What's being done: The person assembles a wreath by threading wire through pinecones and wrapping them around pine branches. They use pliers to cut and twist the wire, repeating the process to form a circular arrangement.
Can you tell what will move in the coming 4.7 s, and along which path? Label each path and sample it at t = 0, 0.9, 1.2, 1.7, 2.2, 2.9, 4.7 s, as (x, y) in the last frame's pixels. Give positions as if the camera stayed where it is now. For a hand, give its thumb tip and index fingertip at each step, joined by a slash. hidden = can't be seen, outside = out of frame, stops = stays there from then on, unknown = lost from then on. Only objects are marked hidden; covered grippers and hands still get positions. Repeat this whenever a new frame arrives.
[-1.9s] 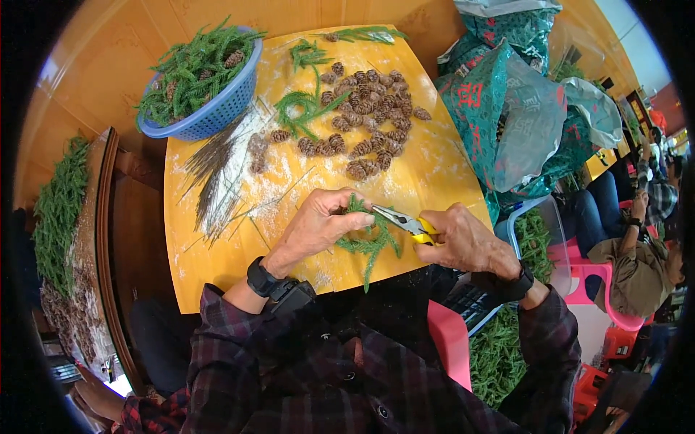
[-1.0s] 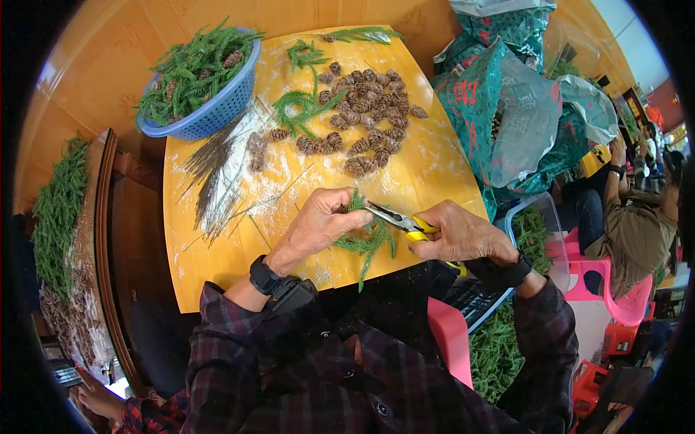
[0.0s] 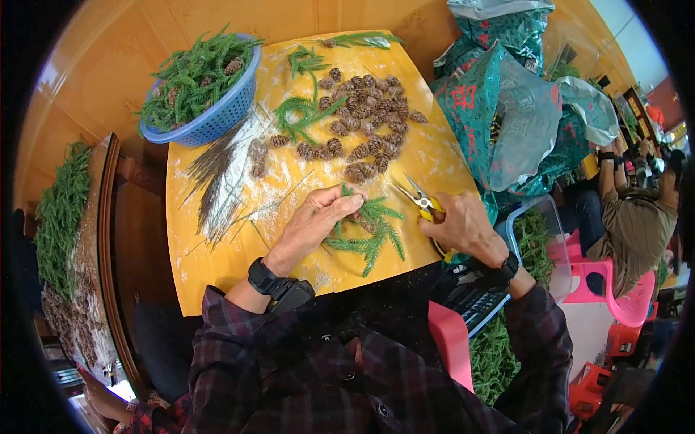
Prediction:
small pine wreath with pinecone: (365, 230) (351, 214) (329, 206) (169, 89) (175, 92) (177, 96) hidden
left hand: (356, 199)/(362, 207) (357, 217)/(359, 206) (324, 195)/(326, 181) (183, 97)/(158, 86) (179, 104)/(171, 104) (179, 102)/(171, 104) (303, 226)/(304, 227)
right hand: (426, 219)/(440, 207) (367, 213)/(358, 210) (377, 217)/(367, 226) (383, 214)/(370, 230) (380, 219)/(372, 233) (377, 221)/(370, 235) (320, 207)/(309, 216)

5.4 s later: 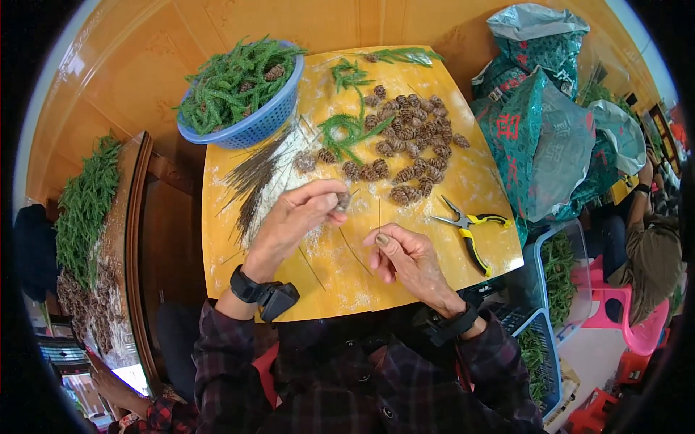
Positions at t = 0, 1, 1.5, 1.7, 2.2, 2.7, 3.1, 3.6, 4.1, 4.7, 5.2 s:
frosted pinecone: (341, 202) (368, 228) (368, 231) (369, 232) (372, 228) (372, 223) (375, 221) (376, 224) (367, 209) (384, 249) (387, 243)
thin wire piece: (379, 217) (378, 233) (378, 235) (378, 235) (376, 236) (376, 230) (375, 227) (375, 229) (372, 218) (388, 244) hidden
left hand: (331, 204)/(340, 187) (361, 235)/(372, 217) (361, 239)/(372, 222) (361, 240)/(371, 225) (365, 234)/(373, 224) (367, 229)/(373, 218) (370, 223)/(378, 212) (374, 229)/(381, 220) (361, 210)/(370, 202) (380, 246)/(391, 247) (380, 237)/(394, 237)

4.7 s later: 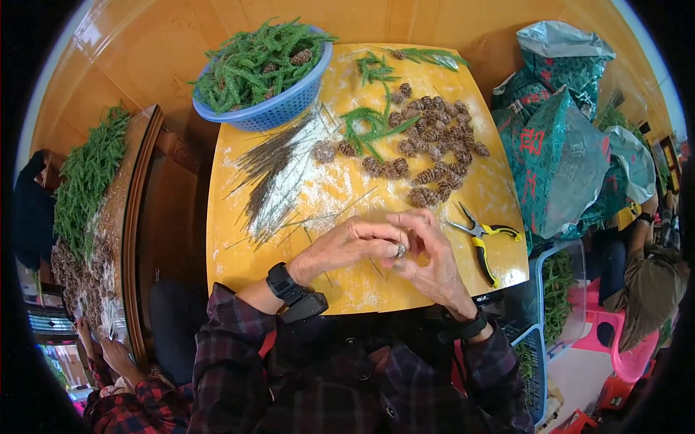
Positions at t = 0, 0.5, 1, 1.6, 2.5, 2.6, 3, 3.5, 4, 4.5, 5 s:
frosted pinecone: (399, 251) (403, 245) (410, 248) (405, 250) (396, 253) (397, 256) (396, 261) (394, 259) (389, 274) (388, 255) (387, 256)
thin wire piece: (403, 245) hidden hidden hidden (402, 243) (404, 245) (403, 251) (406, 246) (400, 267) (402, 244) (398, 242)
left hand: (395, 247)/(405, 248) (396, 238)/(409, 239) (411, 238)/(424, 242) (411, 240)/(422, 248) (395, 248)/(408, 252) (394, 251)/(409, 255) (393, 256)/(406, 263) (389, 251)/(408, 258) (387, 271)/(399, 276) (386, 255)/(397, 264) (387, 243)/(400, 253)
right hand: (385, 266)/(396, 219) (382, 265)/(394, 226) (432, 226)/(433, 233) (440, 222)/(436, 227) (404, 241)/(404, 239) (404, 242)/(404, 240) (406, 248)/(407, 248) (421, 239)/(413, 238) (412, 251)/(406, 255) (414, 247)/(408, 244) (407, 260)/(409, 252)

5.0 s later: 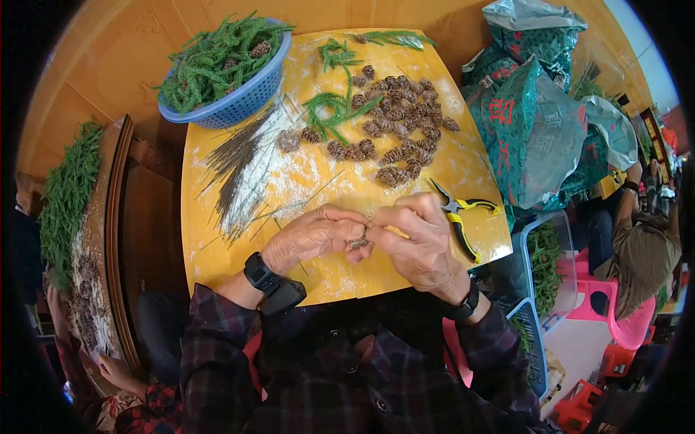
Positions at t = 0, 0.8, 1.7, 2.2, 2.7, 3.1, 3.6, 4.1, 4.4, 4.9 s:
frosted pinecone: (359, 240) (364, 243) (371, 241) (366, 216) (377, 228) (359, 249) (368, 260) (372, 257) (371, 261) (392, 242)
thin wire piece: (368, 225) hidden hidden (380, 208) (382, 216) (363, 227) (366, 235) (367, 233) (368, 236) (392, 218)
left hand: (357, 226)/(373, 236) (361, 243)/(376, 249) (367, 227)/(383, 237) (367, 230)/(370, 213) (373, 229)/(375, 218) (357, 220)/(359, 233) (363, 227)/(356, 232) (296, 141)/(302, 144) (324, 121)/(329, 114) (303, 112)/(313, 112)
right hand: (380, 242)/(379, 233) (378, 246)/(383, 234) (380, 229)/(389, 230) (392, 208)/(391, 223) (381, 215)/(376, 218) (370, 233)/(368, 238) (365, 238)/(366, 244) (372, 235)/(371, 244) (370, 239)/(367, 246) (396, 222)/(392, 228)

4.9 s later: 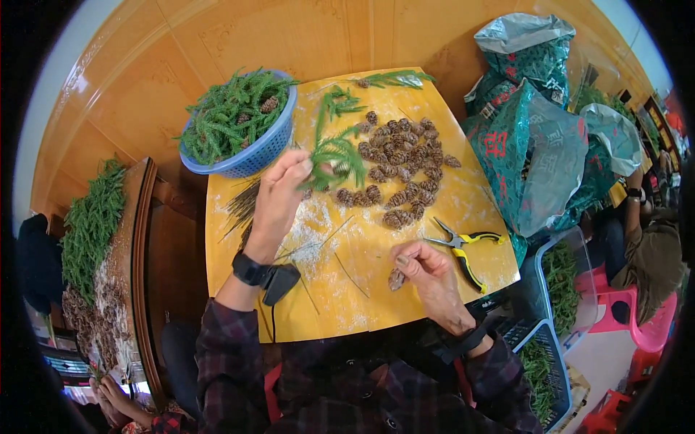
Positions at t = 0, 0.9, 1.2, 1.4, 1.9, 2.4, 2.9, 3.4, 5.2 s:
frosted pinecone: (396, 279) (397, 290) (390, 294) (407, 281) (408, 269) (394, 284) (402, 278) stops
looped green pine branch: (335, 161) (342, 261) (361, 279) (377, 260) (380, 248) (374, 277) (383, 272) (383, 263) (382, 278)
thin wire piece: (395, 257) (394, 272) hidden hidden hidden hidden hidden hidden hidden
left hand: (309, 165)/(318, 164) (321, 248)/(331, 250) (345, 256)/(357, 260) (336, 231)/(358, 234) (360, 258)/(372, 253) (362, 267)/(369, 266) (373, 288)/(379, 273) (369, 267)/(377, 268) (364, 271)/(374, 265)
right hand: (399, 260)/(396, 266) (393, 278)/(394, 278) (395, 272)/(394, 275) (412, 259)/(410, 263) (424, 248)/(422, 250) (398, 263)/(398, 269) (409, 254)/(409, 260) (415, 252)/(412, 258) (408, 254)/(404, 259)

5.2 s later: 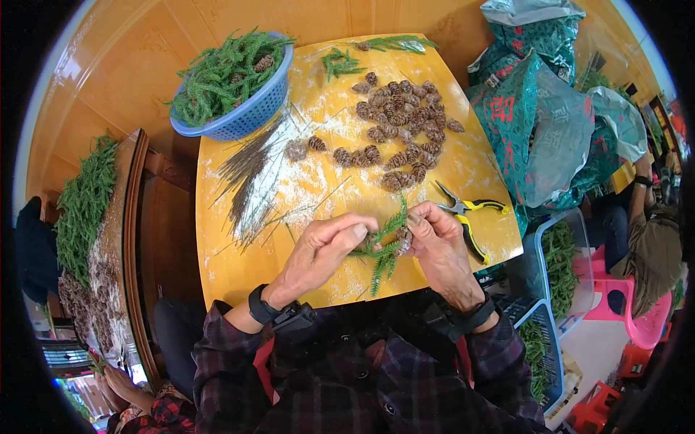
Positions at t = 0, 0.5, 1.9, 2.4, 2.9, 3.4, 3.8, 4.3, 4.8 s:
frosted pinecone: (404, 243) (406, 236) hidden (377, 267) (390, 268) (384, 268) (379, 293) (383, 270) (372, 283)
looped green pine branch: (383, 243) (375, 223) (384, 230) (383, 256) (382, 272) (378, 274) (381, 295) (383, 278) (378, 290)
left hand: (364, 235)/(374, 229) (365, 228)/(367, 211) (372, 240)/(375, 224) (379, 249)/(382, 245) (378, 261)/(388, 251) (381, 265)/(389, 257) (378, 275)/(376, 275) (380, 262)/(384, 258) (371, 259)/(379, 265)
right hand: (411, 217)/(406, 224) (414, 225)/(417, 222) (402, 238)/(405, 234) (397, 244)/(398, 239) (391, 246)/(398, 239) (386, 245)/(392, 245) (386, 264)/(388, 259) (382, 244)/(388, 245) (385, 261)/(388, 251)

